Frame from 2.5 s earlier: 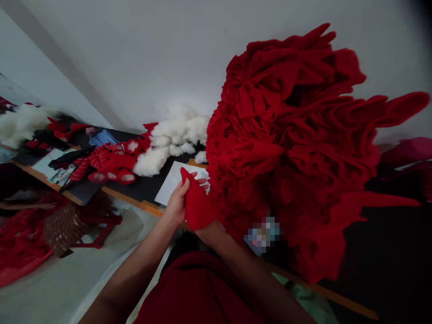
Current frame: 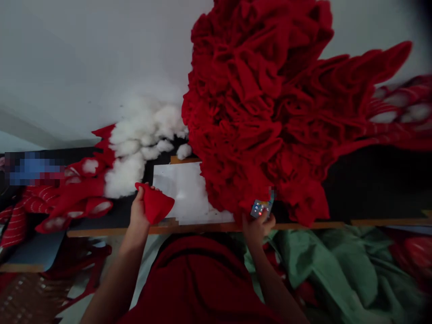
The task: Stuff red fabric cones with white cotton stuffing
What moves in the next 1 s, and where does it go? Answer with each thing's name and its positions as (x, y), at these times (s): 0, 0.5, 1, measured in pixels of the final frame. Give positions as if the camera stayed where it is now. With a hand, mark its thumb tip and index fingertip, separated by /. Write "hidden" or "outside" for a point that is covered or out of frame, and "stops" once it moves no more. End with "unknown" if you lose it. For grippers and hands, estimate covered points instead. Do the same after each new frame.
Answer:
red fabric cone: (156, 203) (164, 203) (173, 202)
left hand: (141, 187)/(147, 185) (152, 184)/(158, 182) (161, 183)/(166, 181)
right hand: (244, 211)/(265, 208) (252, 212)/(272, 205) (280, 215)/(269, 206)

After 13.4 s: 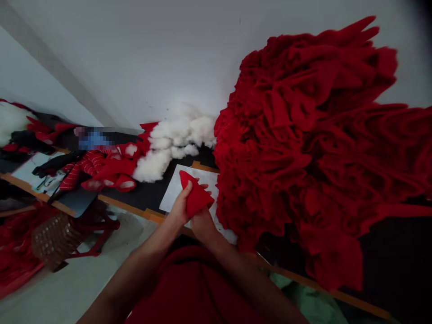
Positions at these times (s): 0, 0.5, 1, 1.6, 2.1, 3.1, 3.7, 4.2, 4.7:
red fabric cone: (196, 196) (190, 191) (178, 198) (145, 194) (159, 194) (192, 193) (184, 183) (195, 184) (193, 183)
white cotton tuft: (192, 150) (192, 150) (192, 150) (188, 152) (174, 172) hidden hidden hidden hidden
left hand: (188, 181)/(196, 180) (182, 179)/(190, 182) (173, 185)/(179, 189) (143, 180)/(147, 180) unknown
right hand: (190, 208)/(182, 193) (193, 206)/(184, 196) (188, 198)/(186, 185) (193, 154)/(189, 154) (185, 189)/(179, 179) (199, 202)/(190, 195) (189, 197)/(184, 188) (203, 197)/(198, 185) (198, 199)/(198, 185)

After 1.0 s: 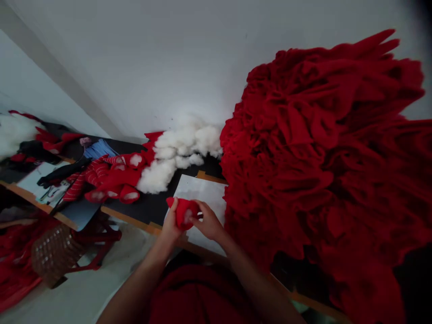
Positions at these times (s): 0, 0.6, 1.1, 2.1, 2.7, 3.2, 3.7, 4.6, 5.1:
red fabric cone: (184, 212) (151, 211) (165, 210) (200, 208) (192, 197) (203, 198) (201, 198) (200, 208) (206, 205)
white cotton tuft: (196, 159) (194, 161) (183, 189) hidden hidden hidden hidden hidden hidden
left hand: (179, 199)/(186, 203) (148, 192)/(152, 193) unknown
right hand: (195, 213)/(193, 199) (198, 164)/(194, 163) (194, 205)/(186, 194) (208, 219)/(198, 211) (198, 214)/(192, 204) (213, 214)/(207, 200) (207, 216)/(207, 200) (208, 216)/(207, 207) (214, 210)/(214, 204)

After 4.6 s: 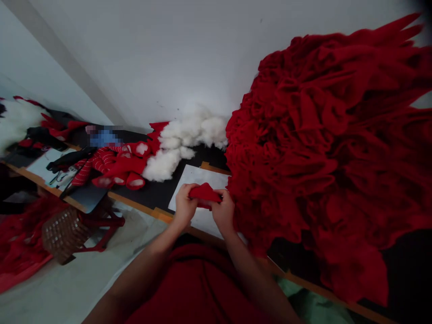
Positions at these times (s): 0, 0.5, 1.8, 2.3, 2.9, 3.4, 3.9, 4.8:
red fabric cone: (205, 193) (211, 191) (201, 181) (202, 183) (163, 175) (138, 150) (143, 148) (143, 148)
white cotton tuft: (187, 153) (187, 153) (187, 153) (187, 153) (187, 153) (187, 153) (196, 158) (200, 187)
left hand: (197, 199)/(201, 187) (193, 186)/(197, 185) (200, 178)/(204, 173) (201, 177)/(208, 175) (169, 173)/(171, 171) (149, 149)/(145, 144) (196, 161)/(201, 159) (195, 191)/(198, 193)
right hand: (213, 201)/(212, 193) (219, 196)/(219, 190) (217, 199)/(213, 188) (214, 198)/(207, 188) (210, 206)/(206, 204) (205, 209)/(200, 209) (202, 215)/(197, 213) (206, 182)/(206, 181)

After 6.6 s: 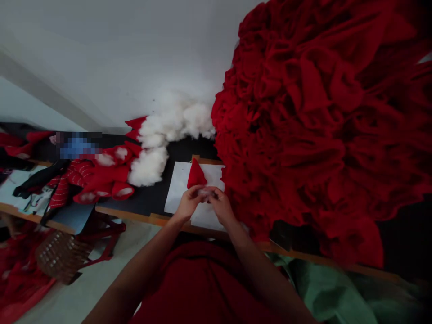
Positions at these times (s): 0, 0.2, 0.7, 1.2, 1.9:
red fabric cone: (196, 175) (196, 175) (196, 175) (197, 172) (199, 165)
white cotton tuft: (205, 193) (204, 200) (219, 198) (213, 195) hidden
left hand: (206, 196)/(205, 187) (205, 199)/(203, 196) (182, 184)/(175, 177) unknown
right hand: (208, 195)/(205, 190) (205, 204)/(203, 196) (217, 195)/(219, 194) (213, 193)/(214, 191) (202, 169)/(202, 161)

